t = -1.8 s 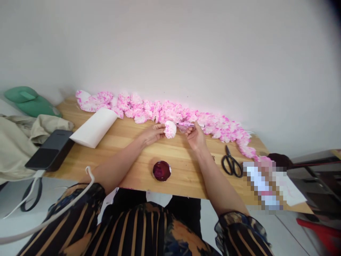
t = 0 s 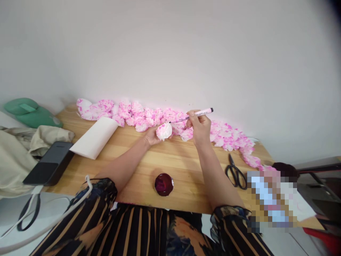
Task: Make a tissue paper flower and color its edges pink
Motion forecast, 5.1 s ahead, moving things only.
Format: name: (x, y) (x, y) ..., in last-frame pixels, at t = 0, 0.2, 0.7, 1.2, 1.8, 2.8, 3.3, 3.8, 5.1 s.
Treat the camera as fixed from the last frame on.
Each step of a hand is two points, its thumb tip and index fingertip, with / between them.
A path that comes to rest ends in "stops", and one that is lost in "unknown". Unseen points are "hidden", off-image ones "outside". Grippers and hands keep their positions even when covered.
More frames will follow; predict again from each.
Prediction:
pink marker pen with black end: (193, 116) (193, 116) (193, 116) (188, 118) (186, 119) (185, 121) (185, 121) (187, 121) (192, 119)
right hand: (190, 110)/(188, 114) (190, 110)/(188, 114) (189, 111)/(187, 115) (184, 113)/(184, 117) (181, 115)/(182, 118) (178, 118)/(179, 121) (178, 118)/(179, 121) (180, 118)/(181, 121) (187, 113)/(187, 117)

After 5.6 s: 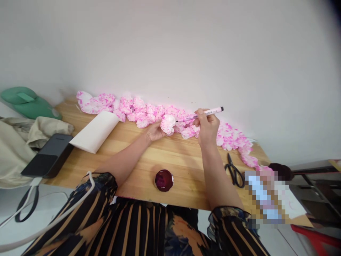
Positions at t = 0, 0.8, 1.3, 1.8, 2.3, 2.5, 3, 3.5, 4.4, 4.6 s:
pink and white tissue paper flower: (168, 124) (168, 126) (168, 128) (170, 131) (171, 132) (171, 132) (170, 133) (170, 129) stops
pink marker pen with black end: (200, 115) (198, 115) (199, 114) (194, 116) (198, 114) (196, 115) (192, 116) (200, 115) (197, 116) (194, 117)
left hand: (165, 120)/(171, 117) (165, 122)/(170, 120) (167, 124)/(170, 122) (169, 127)/(171, 124) (170, 129)/(175, 124) (170, 129)/(174, 124) (170, 129)/(172, 127) (168, 126)/(171, 123) stops

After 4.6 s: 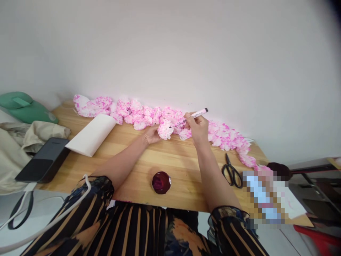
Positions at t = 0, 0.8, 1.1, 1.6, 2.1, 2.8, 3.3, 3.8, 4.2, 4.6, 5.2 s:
pink marker pen with black end: (190, 118) (195, 117) (194, 117) (197, 115) (189, 118) (197, 115) (188, 119) (192, 118) (188, 120) (194, 117) (192, 119)
right hand: (188, 111)/(187, 117) (188, 112)/(187, 117) (189, 111)/(187, 116) (193, 108)/(190, 114) (189, 110)/(187, 115) (195, 109)/(191, 115) (193, 110)/(189, 117) stops

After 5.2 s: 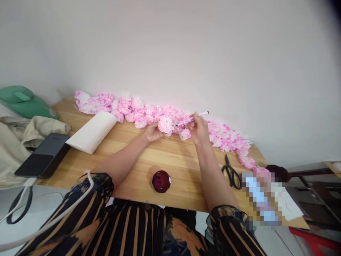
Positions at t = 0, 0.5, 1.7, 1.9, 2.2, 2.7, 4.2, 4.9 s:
pink and white tissue paper flower: (166, 125) (165, 125) (170, 126) (171, 126) (171, 127) (171, 128) (170, 133) (167, 126)
left hand: (163, 123)/(168, 116) (163, 123)/(167, 116) (167, 128)/(169, 121) (167, 128)/(169, 122) (167, 128)/(170, 121) (167, 129)/(171, 122) (168, 132)/(172, 127) (165, 125)/(169, 118)

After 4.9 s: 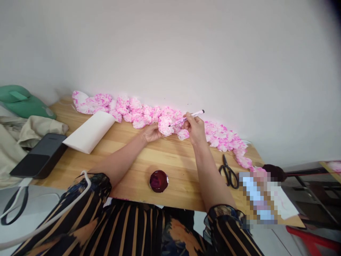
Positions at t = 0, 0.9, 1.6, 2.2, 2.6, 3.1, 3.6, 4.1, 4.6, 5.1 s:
pink marker pen with black end: (187, 119) (189, 119) (184, 120) (187, 117) (191, 117) (190, 116) (197, 114) (196, 117) (189, 119) (194, 117)
left hand: (164, 125)/(167, 118) (161, 123)/(164, 115) (165, 125)/(168, 119) (166, 127)/(167, 124) (166, 128)/(168, 123) (167, 130)/(168, 125) (167, 131)/(167, 126) (166, 128)/(169, 121) stops
right hand: (191, 108)/(188, 116) (189, 112)/(186, 117) (185, 113)/(183, 118) (184, 113)/(184, 116) (188, 113)/(187, 115) (191, 112)/(189, 114) (198, 110)/(192, 113) (199, 108)/(192, 115) (193, 110)/(188, 117) (196, 109)/(190, 115)

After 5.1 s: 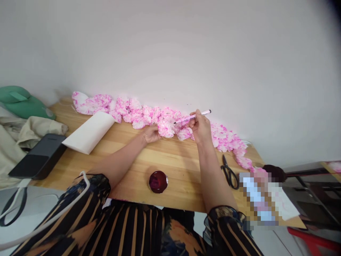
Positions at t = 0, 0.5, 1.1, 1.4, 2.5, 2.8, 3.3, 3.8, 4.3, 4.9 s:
pink marker pen with black end: (193, 117) (193, 118) (194, 117) (189, 117) (186, 118) (184, 119) (189, 119) (184, 122) (181, 122) (193, 116)
right hand: (195, 109)/(189, 115) (196, 110)/(190, 117) (197, 109)/(189, 116) (193, 110)/(186, 116) (182, 115)/(183, 117) (180, 116)/(182, 118) (182, 116)/(182, 119) (175, 120)/(176, 123) (176, 121)/(178, 124) (191, 112)/(188, 115)

